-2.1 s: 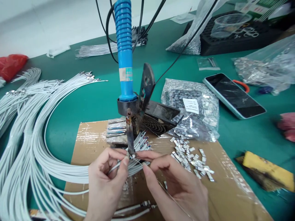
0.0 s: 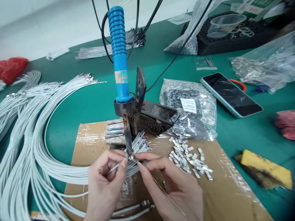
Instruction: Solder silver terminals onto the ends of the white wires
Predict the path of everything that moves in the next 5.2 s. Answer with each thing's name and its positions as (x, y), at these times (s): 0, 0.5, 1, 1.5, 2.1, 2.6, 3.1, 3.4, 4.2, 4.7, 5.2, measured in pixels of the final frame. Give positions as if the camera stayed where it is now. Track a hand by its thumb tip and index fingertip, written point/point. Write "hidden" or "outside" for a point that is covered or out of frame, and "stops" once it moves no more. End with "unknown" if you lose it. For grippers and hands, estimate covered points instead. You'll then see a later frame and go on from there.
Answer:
thin solder wire: (162, 189) (191, 204) (216, 217) outside outside (181, 207) (174, 208) (174, 211) (185, 216) (170, 208) (185, 207)
white wire: (114, 168) (114, 175) (130, 220) (128, 216) (128, 216) (128, 216) hidden hidden hidden hidden hidden
silver terminal: (131, 158) (132, 164) (138, 186) (145, 210) (145, 210) (145, 210) hidden hidden hidden hidden hidden
white wire: hidden hidden hidden (129, 186) (125, 214) (124, 198) (124, 197) (125, 199) (125, 204) (122, 201) (118, 200)
silver terminal: (164, 185) (164, 185) (164, 185) (169, 185) (172, 185) (146, 193) (139, 191) (140, 194) (145, 202) (140, 188) (148, 191)
left hand: (127, 158)/(126, 165) (127, 164)/(127, 171) (148, 215)/outside (112, 191)/(118, 188) (146, 211)/outside (139, 191)/(133, 197) (140, 191)/(134, 200) (141, 193)/(134, 203) (140, 193)/(137, 209) (140, 184)/(136, 191) (145, 189)/(134, 192)

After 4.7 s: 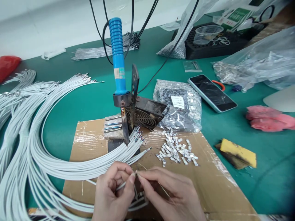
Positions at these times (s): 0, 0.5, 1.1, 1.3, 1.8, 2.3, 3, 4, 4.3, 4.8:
thin solder wire: (162, 187) (175, 184) (167, 189) (164, 191) (168, 185) (171, 185) (172, 183) (151, 166) (157, 169) (152, 164)
white wire: (121, 186) (117, 184) (120, 185) (118, 186) (119, 186) (120, 185) (121, 180) (117, 166) (115, 161) (113, 157)
silver terminal: (137, 174) (144, 175) (138, 177) (137, 177) (147, 175) (139, 176) (140, 176) (134, 157) (132, 151) (129, 147)
left hand: (137, 170)/(133, 178) (142, 172)/(132, 178) (141, 171)/(133, 179) (136, 170)/(131, 178) (139, 171)/(132, 180) (136, 171)/(133, 183) (139, 174)/(134, 183) (133, 158)/(128, 165) (130, 153)/(126, 159) (127, 149)/(124, 154)
right hand: (138, 176)/(131, 178) (141, 169)/(142, 175) (139, 176)/(134, 180) (140, 179)/(134, 181) (151, 176)/(146, 174) (140, 172)/(135, 173) (141, 172)/(136, 173) (152, 159)/(155, 175) (146, 157)/(148, 169) (141, 156)/(144, 166)

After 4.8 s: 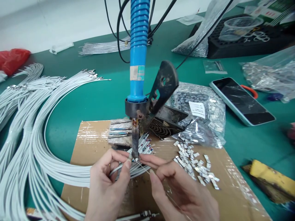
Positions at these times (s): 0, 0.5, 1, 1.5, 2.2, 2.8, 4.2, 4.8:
thin solder wire: (164, 186) (164, 186) (165, 186) (165, 188) (164, 187) (165, 186) (169, 190) (168, 189)
right hand: (150, 172)/(153, 186) (150, 170)/(153, 186) (151, 170)/(154, 184) (153, 170)/(156, 187) (151, 169)/(154, 186) (151, 168)/(153, 186) (151, 166)/(155, 185) (149, 169)/(153, 184)

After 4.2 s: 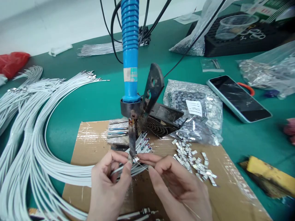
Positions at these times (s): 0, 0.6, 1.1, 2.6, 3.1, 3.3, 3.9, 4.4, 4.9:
left hand: (131, 161)/(129, 168) (129, 160)/(129, 170) stops
right hand: (149, 165)/(153, 182) (147, 167)/(151, 182) (147, 166)/(152, 183) (145, 166)/(150, 181) (146, 166)/(150, 182) (145, 166)/(149, 182) (145, 165)/(148, 181) (144, 165)/(147, 179) (144, 166)/(144, 177)

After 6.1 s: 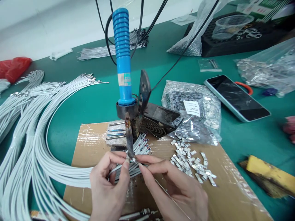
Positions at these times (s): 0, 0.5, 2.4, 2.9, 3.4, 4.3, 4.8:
thin solder wire: (165, 190) (165, 192) hidden outside outside outside outside
white wire: hidden hidden (124, 218) (124, 218) outside hidden hidden
white wire: (116, 169) (116, 170) (128, 208) (130, 198) outside hidden hidden
silver terminal: (132, 160) (133, 160) (154, 204) (153, 192) hidden hidden hidden
white wire: hidden hidden hidden hidden hidden outside (123, 208)
silver terminal: hidden hidden hidden hidden (169, 175) (170, 190) (158, 201)
left hand: (128, 160)/(128, 168) (131, 160)/(127, 167) (139, 197)/(143, 207) (108, 191)/(113, 187) (93, 202)/(90, 187) outside (140, 201)/(138, 208)

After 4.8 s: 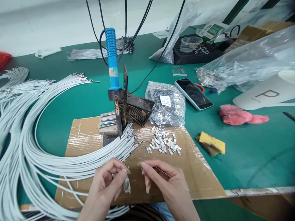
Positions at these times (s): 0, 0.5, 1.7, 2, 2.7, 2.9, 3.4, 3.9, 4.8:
thin solder wire: (166, 175) (156, 180) (150, 183) (150, 184) (159, 175) (157, 174) (157, 172) (160, 173) (146, 163)
white wire: (115, 176) (114, 179) (115, 186) (113, 185) (112, 182) (112, 181) (113, 176) (113, 171) (109, 155)
silver terminal: (141, 166) (128, 173) (129, 173) (127, 172) (134, 171) (130, 170) (130, 169) (131, 162) (123, 145)
left hand: (128, 165)/(127, 176) (129, 169)/(123, 183) (127, 170)/(128, 184) (128, 171)/(124, 177) (128, 171)/(123, 175) (129, 172)/(123, 176) (129, 170)/(123, 176) (127, 164)/(122, 170) (119, 147)/(118, 152)
right hand: (140, 162)/(139, 167) (128, 171)/(123, 173) (131, 174)/(127, 181) (129, 175)/(123, 177) (132, 165)/(133, 171) (131, 166)/(130, 171) (130, 166)/(126, 165) (144, 155)/(132, 152) (135, 151)/(137, 161)

